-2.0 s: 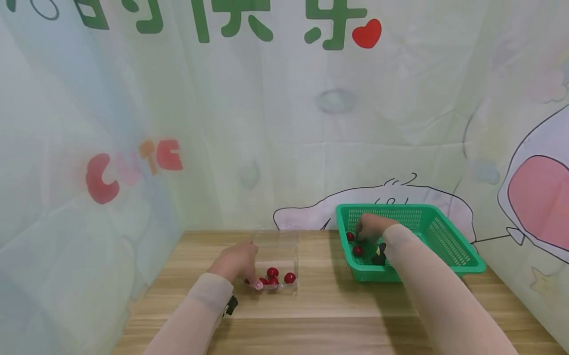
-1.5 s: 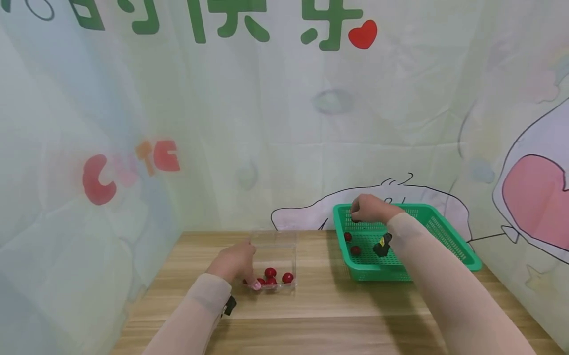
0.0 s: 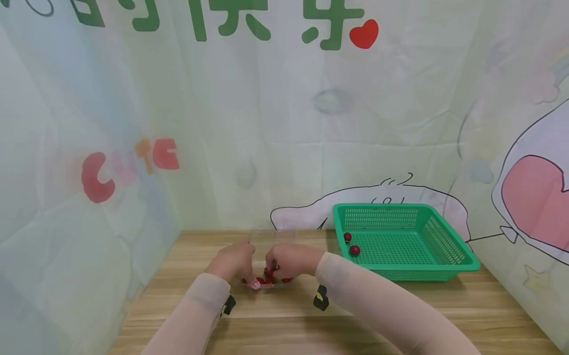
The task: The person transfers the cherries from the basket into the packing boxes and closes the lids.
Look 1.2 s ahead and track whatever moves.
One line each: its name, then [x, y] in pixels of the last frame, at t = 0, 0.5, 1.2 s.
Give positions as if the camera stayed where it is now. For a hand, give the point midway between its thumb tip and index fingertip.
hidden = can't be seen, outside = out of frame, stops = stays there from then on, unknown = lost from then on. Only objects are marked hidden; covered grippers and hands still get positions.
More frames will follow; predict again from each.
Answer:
right hand: [262, 273] [261, 272] [301, 218]

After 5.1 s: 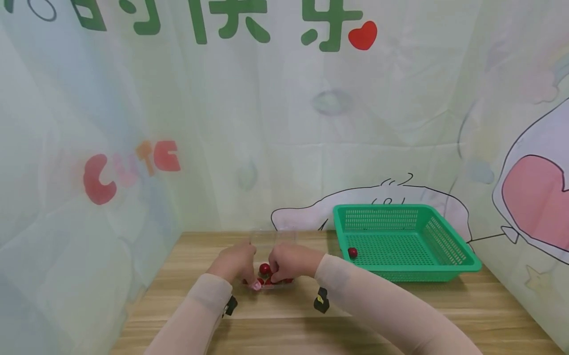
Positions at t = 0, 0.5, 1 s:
red cherry: [271, 254] [255, 263] [255, 263]
right hand: [264, 277] [267, 267] [306, 226]

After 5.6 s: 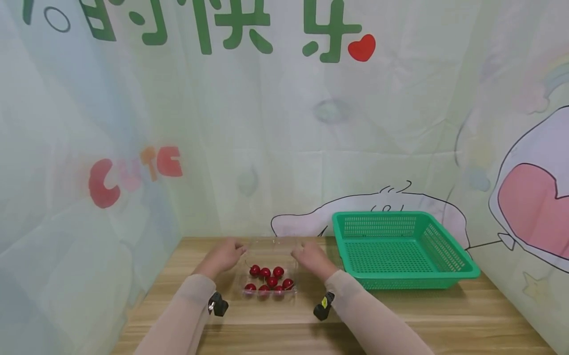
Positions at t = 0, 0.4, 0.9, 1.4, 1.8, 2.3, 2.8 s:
left hand: [236, 248] [237, 251] [235, 244] [236, 236] [235, 251] [238, 262] [237, 261]
right hand: [287, 246] [284, 250] [284, 247] [289, 248] [288, 244] [289, 256] [286, 263]

